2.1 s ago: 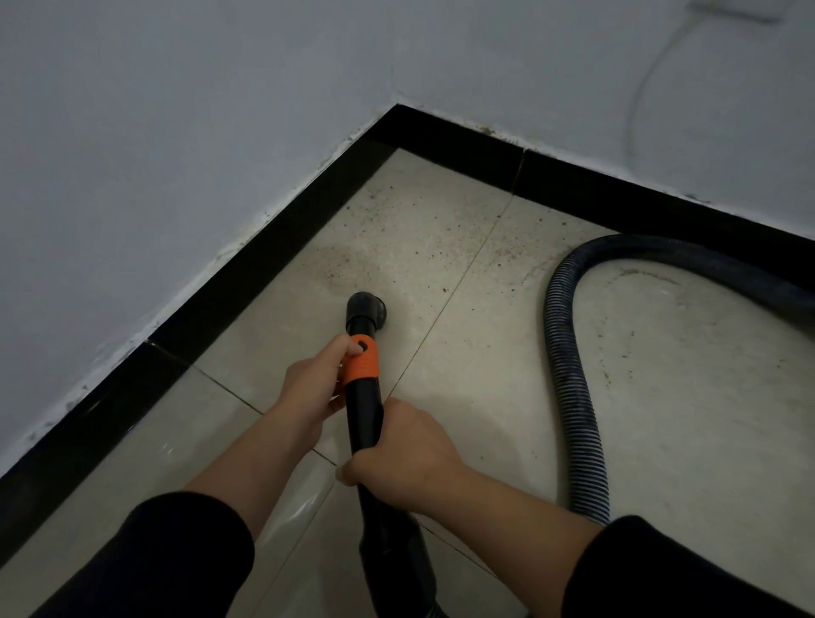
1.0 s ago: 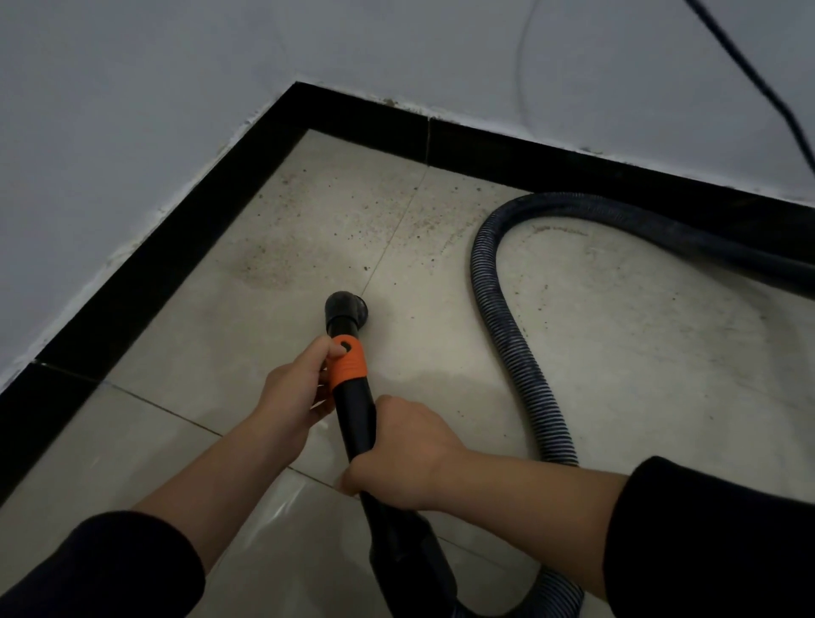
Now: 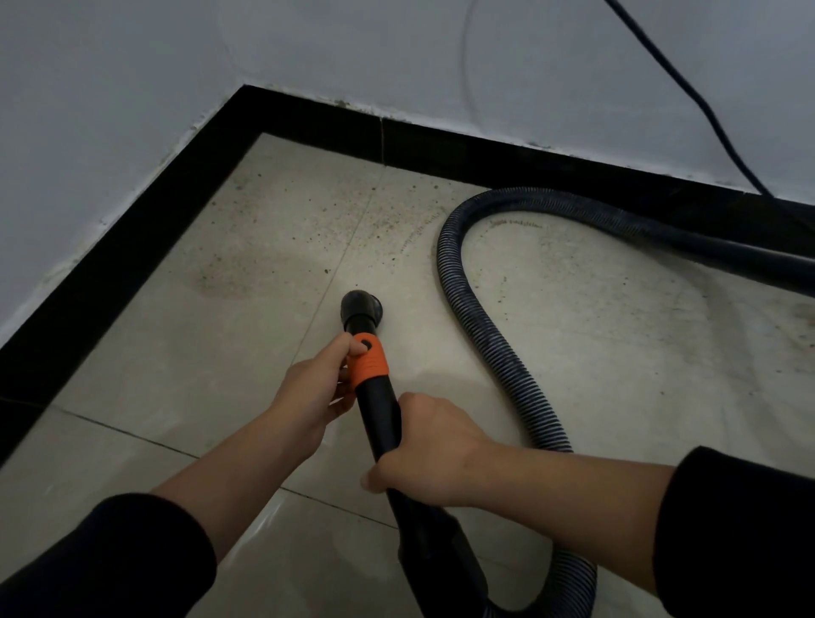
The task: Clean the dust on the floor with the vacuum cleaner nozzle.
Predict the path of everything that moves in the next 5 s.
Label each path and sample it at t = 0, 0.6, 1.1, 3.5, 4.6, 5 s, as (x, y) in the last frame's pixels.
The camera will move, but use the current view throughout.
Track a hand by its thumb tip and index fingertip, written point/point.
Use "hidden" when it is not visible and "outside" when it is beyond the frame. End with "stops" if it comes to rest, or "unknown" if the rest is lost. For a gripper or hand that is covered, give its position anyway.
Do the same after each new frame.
black vacuum hose with orange-banded nozzle: (373, 384) (352, 354) (348, 335) (498, 409) (502, 448) (466, 426)
left hand: (361, 348)/(361, 358) (344, 320)/(344, 328) (344, 302)/(343, 311) (540, 378)/(526, 387) (544, 425)/(539, 428) (496, 392)/(490, 385)
right hand: (358, 475)/(390, 433) (326, 433)/(359, 398) (322, 406)/(353, 378) outside outside (462, 455)/(457, 454)

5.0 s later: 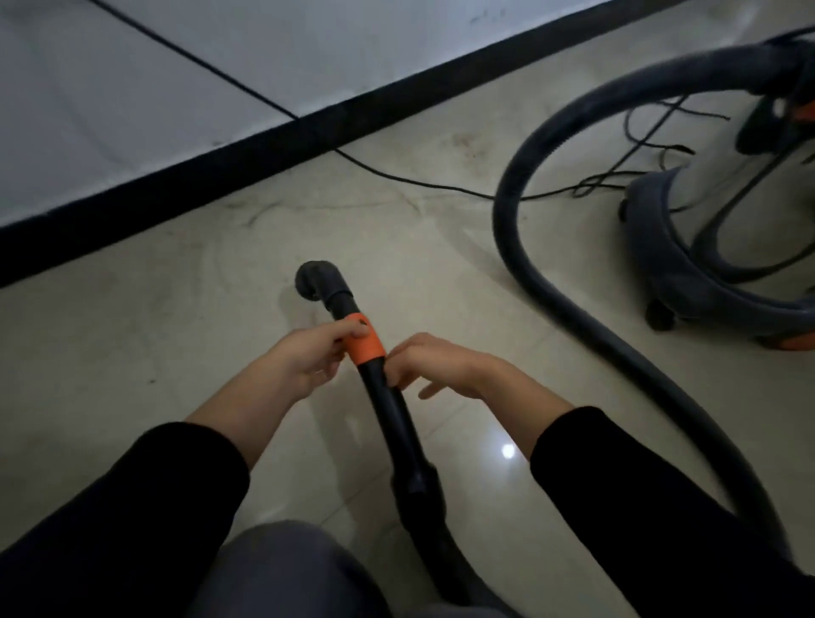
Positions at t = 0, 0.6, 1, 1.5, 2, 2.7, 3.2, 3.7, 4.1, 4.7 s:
black vacuum hose with orange-banded nozzle: (372, 366) (310, 398) (292, 401) (267, 404) (221, 423) (177, 455) (140, 479) (96, 504) (88, 493) (111, 475)
left hand: (368, 331)/(362, 331) (262, 368)/(270, 378) (240, 384)/(247, 390) (213, 393)/(225, 401) (157, 418)/(174, 424) (106, 458)/(124, 461) (64, 487)/(83, 488) (15, 516)/(36, 518) (18, 497)/(31, 502) (50, 473)/(61, 473)
right hand: (385, 381)/(383, 384) (323, 437)/(320, 406) (313, 435)/(302, 409) (287, 433)/(277, 409) (246, 449)/(233, 429) (202, 478)/(186, 459) (163, 501)/(155, 480) (127, 513)/(110, 504) (116, 502)/(98, 493) (141, 484)/(121, 471)

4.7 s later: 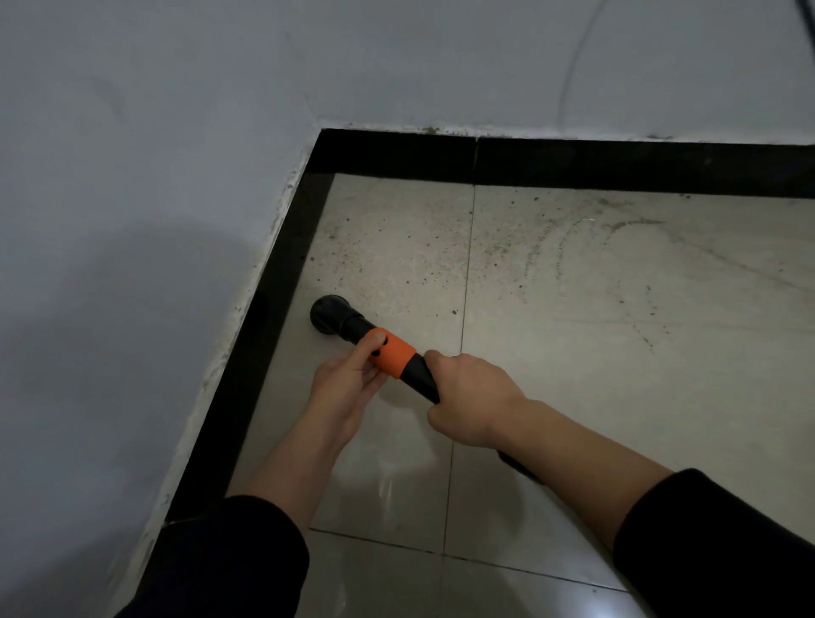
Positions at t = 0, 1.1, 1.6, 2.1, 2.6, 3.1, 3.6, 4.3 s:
black vacuum hose with orange-banded nozzle: (415, 371) (518, 390) (556, 385) (565, 341) (522, 325) (495, 334) (446, 326) (391, 323)
left hand: (381, 335)/(381, 339) (487, 341)/(481, 350) (528, 336)/(515, 343) (545, 295)/(520, 305) (502, 278)/(487, 292) (473, 290)/(458, 303) (421, 286)/(406, 300) (362, 286)/(358, 299)
right hand: (435, 399)/(430, 376) (536, 423)/(538, 401) (573, 421)/(577, 403) (575, 375)/(586, 363) (525, 364)/(535, 349) (499, 372)/(504, 356) (452, 364)/(455, 345) (394, 357)/(398, 337)

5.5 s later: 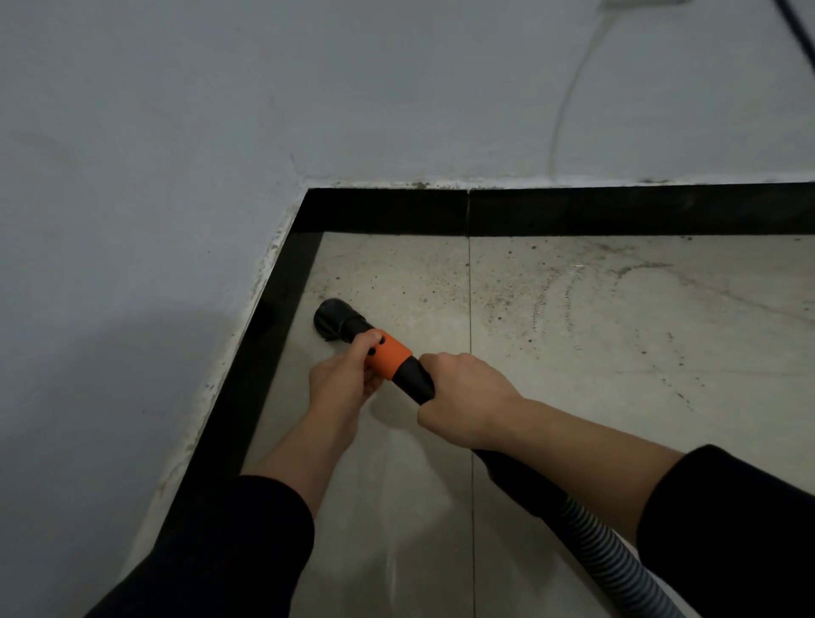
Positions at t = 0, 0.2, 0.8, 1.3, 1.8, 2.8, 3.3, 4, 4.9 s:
black vacuum hose with orange-banded nozzle: (409, 375) (426, 376) (484, 378) (538, 377) (573, 403) (512, 394) (441, 379) (379, 344) (372, 326)
left hand: (378, 334)/(377, 348) (394, 334)/(390, 349) (451, 331)/(443, 348) (506, 329)/(501, 343) (538, 348)/(531, 365) (475, 343)/(469, 360) (404, 337)/(398, 350) (347, 312)/(351, 322) (345, 293)/(346, 303)
right hand: (424, 402)/(423, 387) (440, 405)/(441, 391) (499, 411)/(504, 399) (552, 415)/(557, 401) (587, 446)/(590, 428) (527, 430)/(525, 412) (459, 409)/(455, 393) (393, 366)/(392, 351) (380, 342)/(379, 324)

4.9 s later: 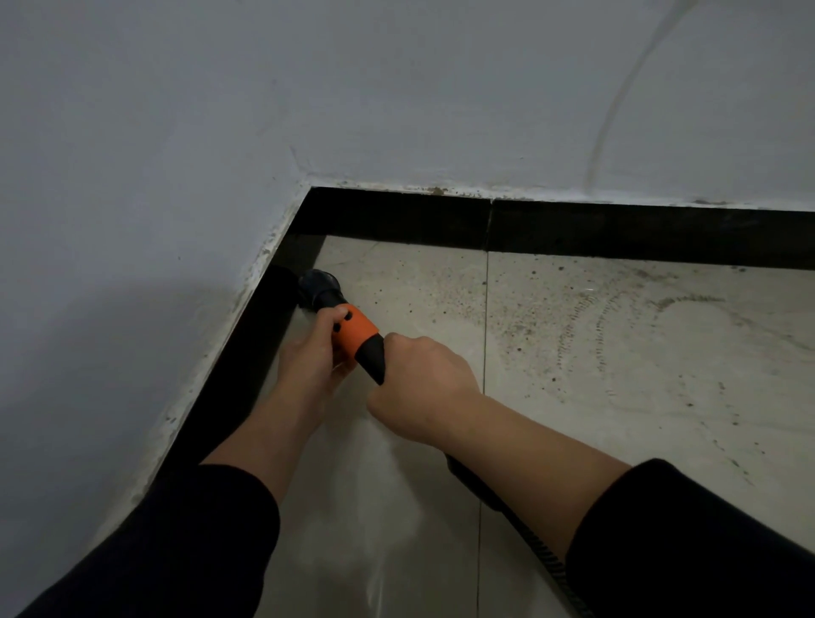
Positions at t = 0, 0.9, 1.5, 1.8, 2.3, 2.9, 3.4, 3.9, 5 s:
black vacuum hose with orange-banded nozzle: (372, 353) (462, 371) (527, 393) (565, 415) (505, 404) (422, 350) (385, 324) (379, 300) (443, 302)
left hand: (342, 312)/(344, 321) (433, 321)/(427, 337) (494, 336)/(490, 354) (527, 351)/(521, 369) (479, 346)/(446, 368) (397, 309)/(389, 326) (361, 286)/(353, 299) (356, 267)/(352, 277) (426, 267)/(419, 279)
right hand: (379, 379)/(380, 354) (477, 406)/(478, 387) (547, 433)/(550, 415) (589, 459)/(590, 440) (530, 441)/(524, 424) (432, 386)/(437, 368) (394, 353)/(396, 337) (389, 326)/(387, 310) (453, 332)/(452, 314)

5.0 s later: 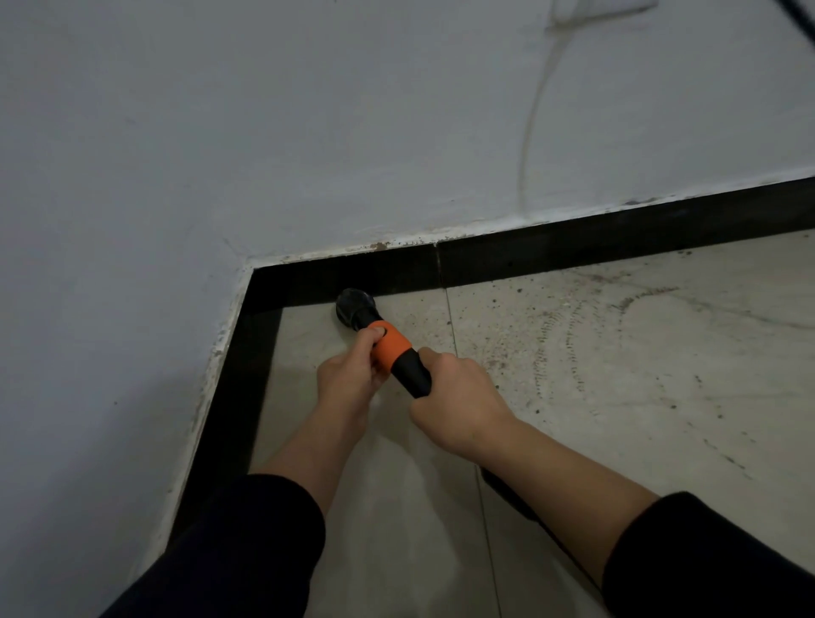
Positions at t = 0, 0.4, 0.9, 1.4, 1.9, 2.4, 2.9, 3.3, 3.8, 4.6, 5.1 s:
black vacuum hose with orange-banded nozzle: (406, 366) (394, 369) (345, 359) (357, 375) (400, 405) (435, 400) (378, 424) (404, 453) (466, 494) (508, 461) (474, 403)
left hand: (383, 330)/(379, 342) (367, 332)/(365, 348) (321, 324)/(318, 339) (333, 338)/(329, 357) (371, 363)/(366, 384) (407, 356)/(401, 378) (351, 376)/(350, 395) (370, 406)/(368, 425) (419, 437)/(419, 457) (463, 403)/(462, 428) (441, 355)/(439, 380)
right hand: (422, 399)/(417, 381) (404, 402)/(400, 386) (345, 390)/(342, 371) (358, 410)/(357, 393) (407, 447)/(403, 425) (445, 443)/(443, 423) (383, 473)/(385, 444) (421, 501)/(418, 479) (495, 551)/(488, 527) (528, 507)/(521, 486) (493, 446)/(491, 427)

